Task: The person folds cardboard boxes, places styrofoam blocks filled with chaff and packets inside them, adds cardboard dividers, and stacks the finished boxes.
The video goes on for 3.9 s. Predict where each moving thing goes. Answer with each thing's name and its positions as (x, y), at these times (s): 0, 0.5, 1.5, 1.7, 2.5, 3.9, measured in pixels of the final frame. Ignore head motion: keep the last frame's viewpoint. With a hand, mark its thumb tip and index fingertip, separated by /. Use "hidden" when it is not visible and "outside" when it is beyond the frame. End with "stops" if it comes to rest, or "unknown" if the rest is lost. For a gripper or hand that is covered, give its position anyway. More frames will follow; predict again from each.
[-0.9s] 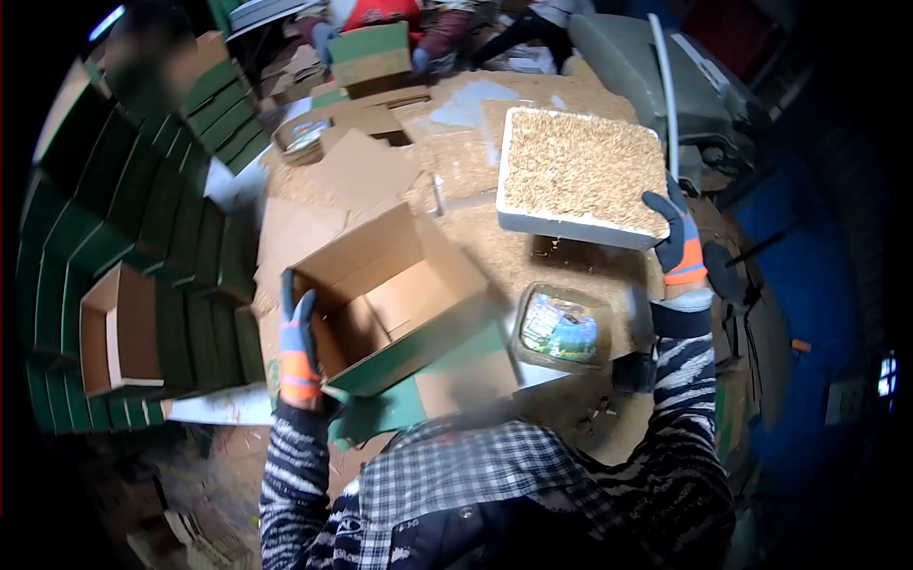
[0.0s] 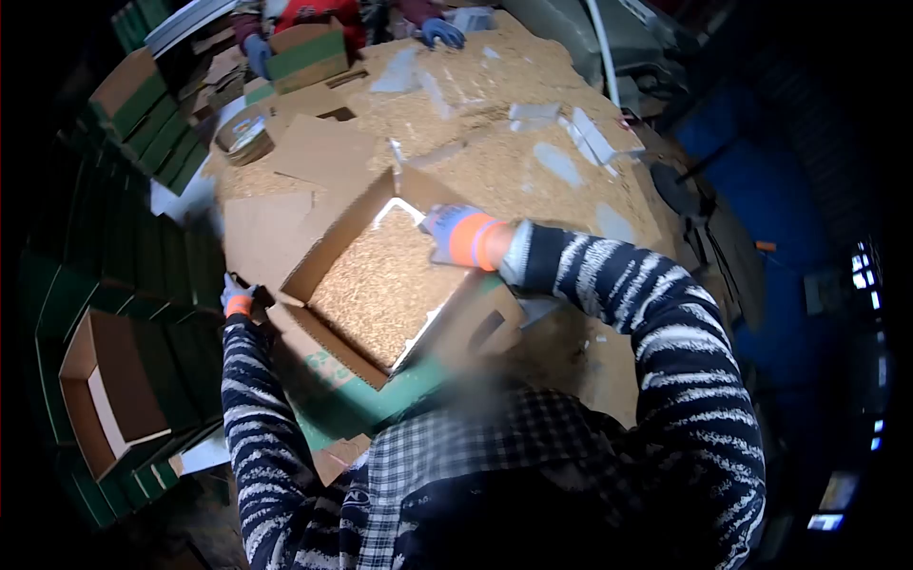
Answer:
open green cardboard box: (382, 278) (382, 278) (382, 278) (382, 278) (382, 278) (141, 281)
brown cardboard divider sheet: (267, 242) (259, 235) (218, 251) (241, 220) (394, 271) (138, 301)
small colorful packet: hidden hidden (523, 248) (517, 179) hidden hidden
left hand: (253, 287)/(223, 272) (224, 286)/(219, 278) (231, 377)/(213, 364) (253, 368)/(232, 351) (373, 341)/(373, 321) (119, 505)/(106, 515)
right hand: (429, 248)/(424, 223) (526, 263)/(536, 245) (530, 244)/(528, 241) (531, 203)/(531, 194) (459, 196)/(440, 183) (230, 261)/(221, 196)

